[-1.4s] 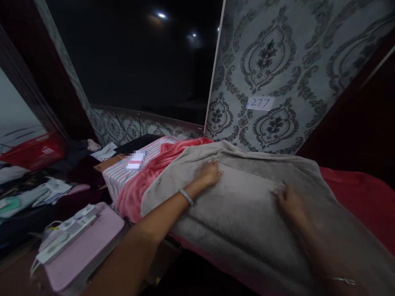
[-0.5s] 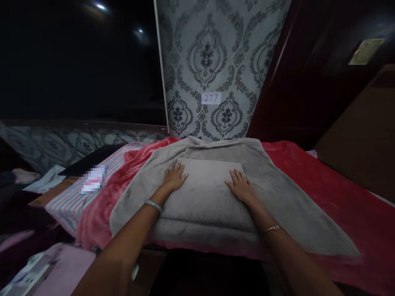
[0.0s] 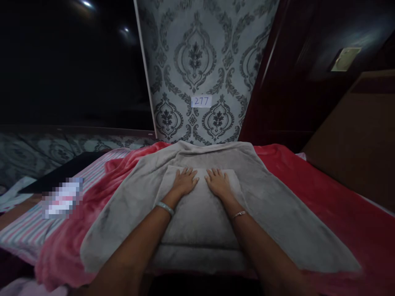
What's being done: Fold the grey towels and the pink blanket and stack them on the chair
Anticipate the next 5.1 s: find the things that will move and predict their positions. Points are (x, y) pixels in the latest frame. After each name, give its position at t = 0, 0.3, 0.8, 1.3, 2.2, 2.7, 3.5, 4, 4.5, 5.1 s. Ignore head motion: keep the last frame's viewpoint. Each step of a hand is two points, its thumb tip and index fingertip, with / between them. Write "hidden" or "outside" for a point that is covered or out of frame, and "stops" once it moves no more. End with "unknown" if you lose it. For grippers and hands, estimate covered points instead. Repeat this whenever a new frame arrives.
small folded grey towel: (201, 206) (201, 206) (201, 206) (201, 206) (201, 206) (200, 203) (200, 204) (200, 203) (212, 210) (222, 223)
left hand: (199, 178)/(198, 171) (190, 173)/(188, 167) (183, 184)/(180, 172) (183, 192)/(182, 179) (162, 238)/(174, 216) (152, 228)/(156, 202) (164, 190)/(161, 182) (170, 181)/(169, 181) (179, 189)/(179, 187) (191, 216)/(188, 210)
right hand: (207, 175)/(207, 169) (208, 176)/(208, 170) (209, 176)/(209, 170) (213, 186)/(212, 178) (218, 243)/(213, 218) (242, 231)/(237, 212) (247, 222)/(247, 206) (245, 213)/(247, 198) (259, 197)/(254, 186) (297, 250)/(290, 240)

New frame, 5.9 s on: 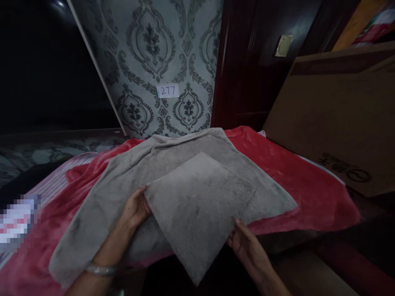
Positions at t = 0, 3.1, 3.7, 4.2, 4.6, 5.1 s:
small folded grey towel: (199, 207) (354, 213) hidden outside outside hidden
left hand: (150, 189)/(153, 186) (311, 158)/(313, 155) outside outside outside outside
right hand: (235, 219)/(227, 217) outside unknown

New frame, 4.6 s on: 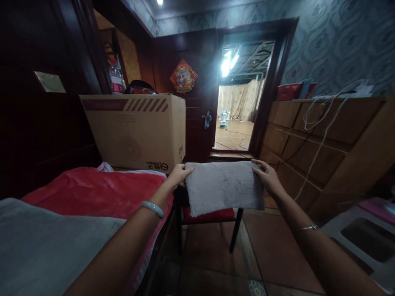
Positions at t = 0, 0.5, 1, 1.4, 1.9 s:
left hand: (197, 171)/(192, 172) (210, 185)/(206, 163) (205, 186)/(205, 166) (204, 188)/(207, 165) (191, 189)/(202, 169)
right hand: (253, 168)/(250, 161) (228, 179)/(226, 160) (232, 181)/(228, 163) (233, 184)/(228, 161) (245, 182)/(238, 161)

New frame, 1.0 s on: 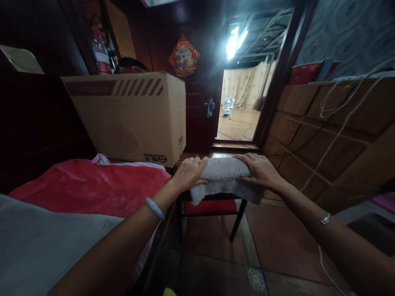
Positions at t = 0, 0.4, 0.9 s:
left hand: (206, 183)/(206, 160) (205, 185)/(209, 159) (190, 186)/(202, 164)
right hand: (236, 177)/(232, 157) (238, 181)/(233, 155) (251, 178)/(245, 154)

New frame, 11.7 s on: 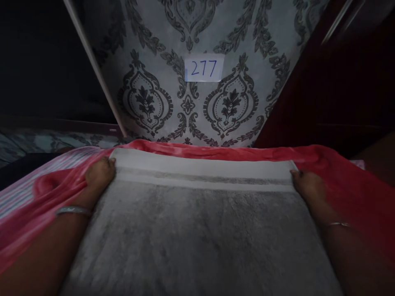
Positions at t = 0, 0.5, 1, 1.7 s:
large grey towel: (201, 226) (192, 222) stops
left hand: (114, 159)/(107, 166) (114, 158)/(107, 165) (112, 154)/(104, 154) (144, 168)/(145, 158)
right hand: (291, 171)/(296, 176) (290, 170)/(294, 173) (287, 168)/(292, 165) (255, 174)/(253, 165)

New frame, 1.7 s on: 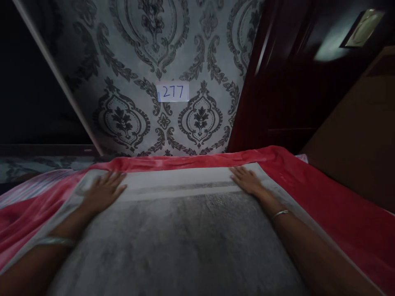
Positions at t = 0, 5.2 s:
left hand: (126, 185)/(127, 175) (87, 224)/(86, 209)
right hand: (231, 177)/(229, 169) (266, 267)/(254, 234)

